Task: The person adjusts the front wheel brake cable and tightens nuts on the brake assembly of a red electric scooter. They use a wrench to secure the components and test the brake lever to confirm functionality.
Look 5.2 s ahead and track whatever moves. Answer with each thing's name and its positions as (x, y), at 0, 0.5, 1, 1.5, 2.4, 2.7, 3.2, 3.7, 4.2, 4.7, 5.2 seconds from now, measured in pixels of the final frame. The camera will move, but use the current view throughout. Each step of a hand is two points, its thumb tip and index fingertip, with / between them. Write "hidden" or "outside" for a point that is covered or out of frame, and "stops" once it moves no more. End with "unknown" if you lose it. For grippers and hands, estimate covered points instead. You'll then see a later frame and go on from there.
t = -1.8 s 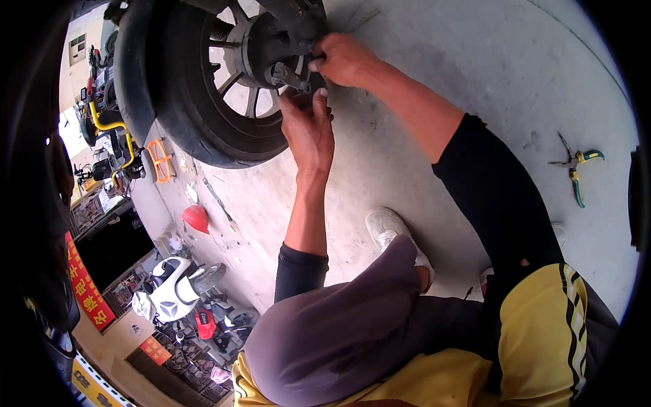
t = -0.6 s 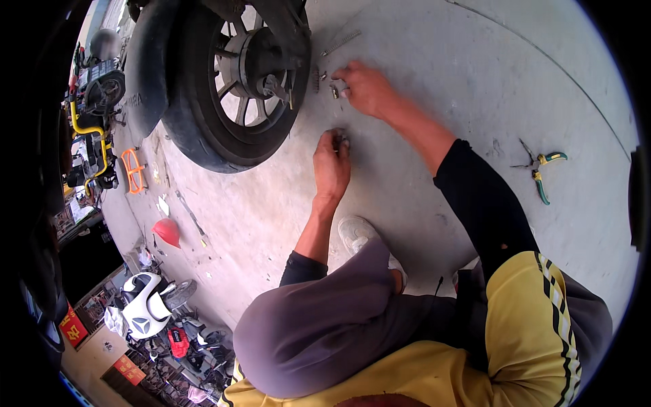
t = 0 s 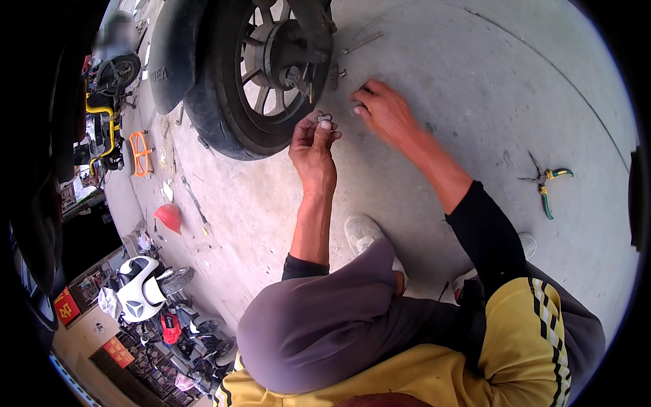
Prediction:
black brake cable with threaded end: (310, 92) (310, 92) (310, 92) hidden hidden hidden hidden (336, 84) (333, 85) (319, 80) (339, 70)
silver barrel pin: (324, 118) (333, 116) (330, 82) (319, 97) (318, 96) (317, 97) hidden hidden hidden hidden hidden
left hand: (325, 120)/(323, 113) (332, 119)/(330, 113) (314, 98)/(306, 88) (319, 99)/(306, 92) (319, 98)/(310, 92) (319, 99)/(309, 93) (317, 99)/(321, 100) (343, 99)/(345, 102) (366, 112)/(360, 97) (332, 159)/(328, 152) (354, 93)/(346, 78)
right hand: (360, 108)/(358, 99) (342, 122)/(340, 114) (337, 87)/(337, 82) (326, 98)/(328, 94) (325, 97)/(329, 95) (327, 100)/(329, 94) (361, 83)/(361, 82) (323, 69)/(331, 66) (322, 71)/(329, 71) (316, 75)/(318, 73) (326, 65)/(329, 59)

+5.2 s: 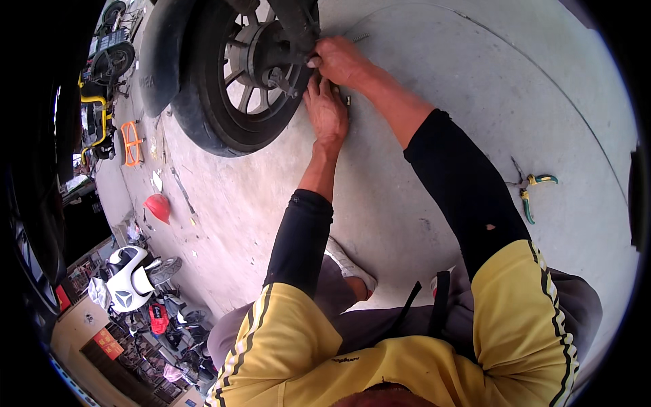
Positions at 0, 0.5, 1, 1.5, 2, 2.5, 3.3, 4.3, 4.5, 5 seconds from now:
black brake cable with threaded end: (316, 73) (324, 75) (315, 83) (311, 85) (312, 84) (311, 84) (313, 81) (315, 78) (304, 82) (304, 82)
short dark coil spring: hidden (327, 109) (320, 102) (317, 102) (316, 96) (317, 97) (318, 97) (320, 91) (332, 110) (333, 110)
left hand: (335, 93)/(327, 78) (324, 116)/(320, 108) (321, 109)/(316, 99) (319, 110)/(316, 100) (314, 104)/(312, 99) (316, 107)/(316, 100) (311, 109)/(317, 106) (320, 97)/(326, 99) (332, 118)/(331, 122) (302, 96)/(276, 91)

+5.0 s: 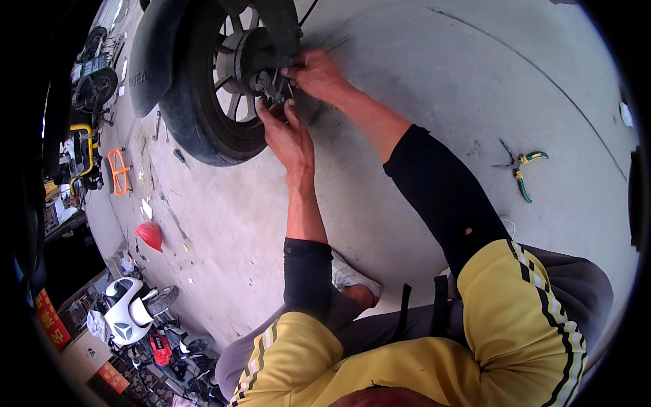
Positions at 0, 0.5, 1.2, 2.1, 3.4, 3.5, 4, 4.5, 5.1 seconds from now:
black brake cable with threaded end: (290, 90) (294, 86) (295, 78) (303, 77) (301, 90) (293, 95) (284, 88) (284, 95) (288, 90)
long silver coil spring: (338, 45) (339, 57) (341, 75) (322, 88) (305, 98) (295, 100) (285, 85) stops
left hand: (289, 102)/(262, 99) (300, 93)/(294, 93) (302, 89)/(298, 83) (306, 82)/(300, 77) (284, 80)/(297, 70) (284, 94)/(294, 86) (287, 107)/(291, 106) (284, 109)/(286, 108) (287, 102)/(293, 102)
right hand: (283, 73)/(282, 70) (297, 64)/(293, 58) (345, 72)/(341, 70) (332, 97)/(338, 98) (290, 73)/(298, 76) (284, 80)/(290, 83) (296, 57)/(297, 65) (289, 26)/(290, 22) (279, 31)/(278, 27)

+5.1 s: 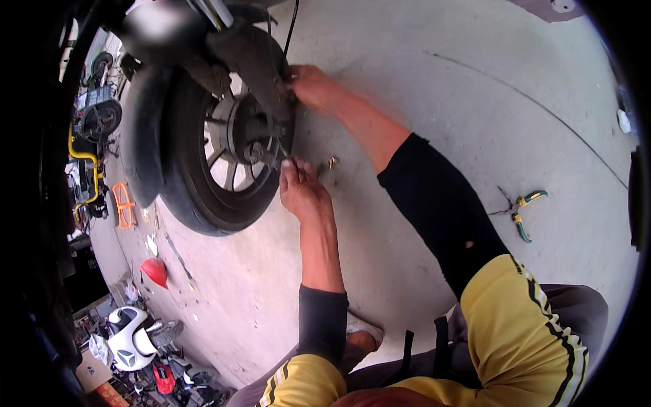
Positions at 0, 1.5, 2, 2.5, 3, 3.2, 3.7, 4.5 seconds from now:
left hand: (283, 162)/(289, 161) (291, 158)/(291, 159) (291, 154)/(291, 150) (293, 157)/(295, 157) (295, 154)/(299, 159) (296, 152)/(299, 153) (292, 154)/(296, 154) (295, 159)/(270, 154)
right hand: (271, 86)/(270, 81) (284, 151)/(286, 151) (281, 138)/(283, 143) (278, 145)/(288, 141) (281, 147)/(293, 145) (282, 140)/(290, 136) (281, 138)/(290, 135) (286, 123)/(286, 127)

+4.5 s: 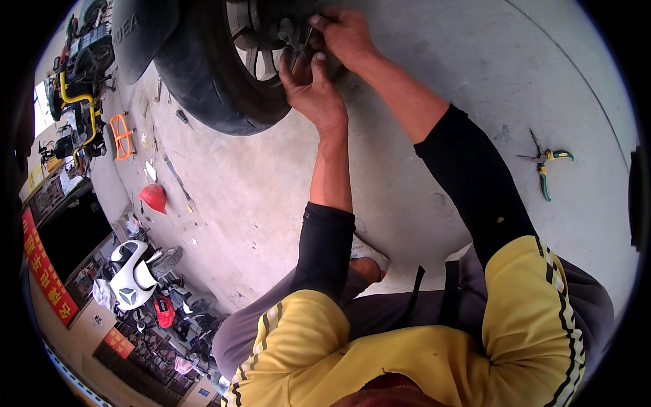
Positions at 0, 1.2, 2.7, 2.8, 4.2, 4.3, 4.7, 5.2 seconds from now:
metal drum brake arm: (293, 41) (299, 44) (290, 38) (288, 38) (267, 45) (270, 41) (263, 49) hidden
left hand: (320, 54)/(290, 48) (315, 50)/(301, 62) (311, 48)/(298, 47) (310, 49)/(297, 47) (280, 55)/(294, 62) (279, 52)/(292, 61) (281, 55)/(297, 60) (361, 79)/(353, 74)
right hand: (311, 19)/(310, 24) (304, 22)/(309, 29) (296, 55)/(301, 11) (295, 56)/(300, 11) (284, 47)/(296, 2) (283, 47)/(297, 2) (283, 48)/(291, 4) (286, 45)/(291, 4)

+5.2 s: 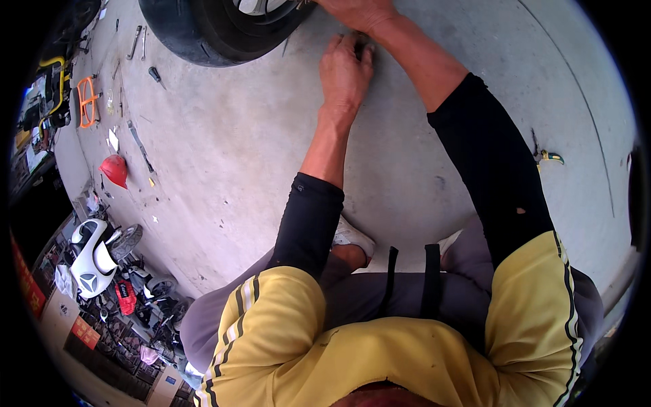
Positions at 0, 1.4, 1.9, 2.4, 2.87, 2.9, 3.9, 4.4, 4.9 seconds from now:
brass cable fitting: hidden (300, 15) (302, 3) (303, 3) (303, 3) (303, 3) (303, 3) hidden hidden
small metal adjuster nut: hidden hidden hidden hidden (349, 29) (349, 29) (301, 11) (300, 7) (304, 6)
left hand: (368, 47)/(360, 41) (302, 22)/(296, 16) (311, 12)/(299, 3) (354, 23)/(342, 17) (359, 31)/(356, 28) (350, 30)/(350, 27) (300, 15)/(292, 6) (299, 12)/(299, 7) (306, 13)/(293, 2)

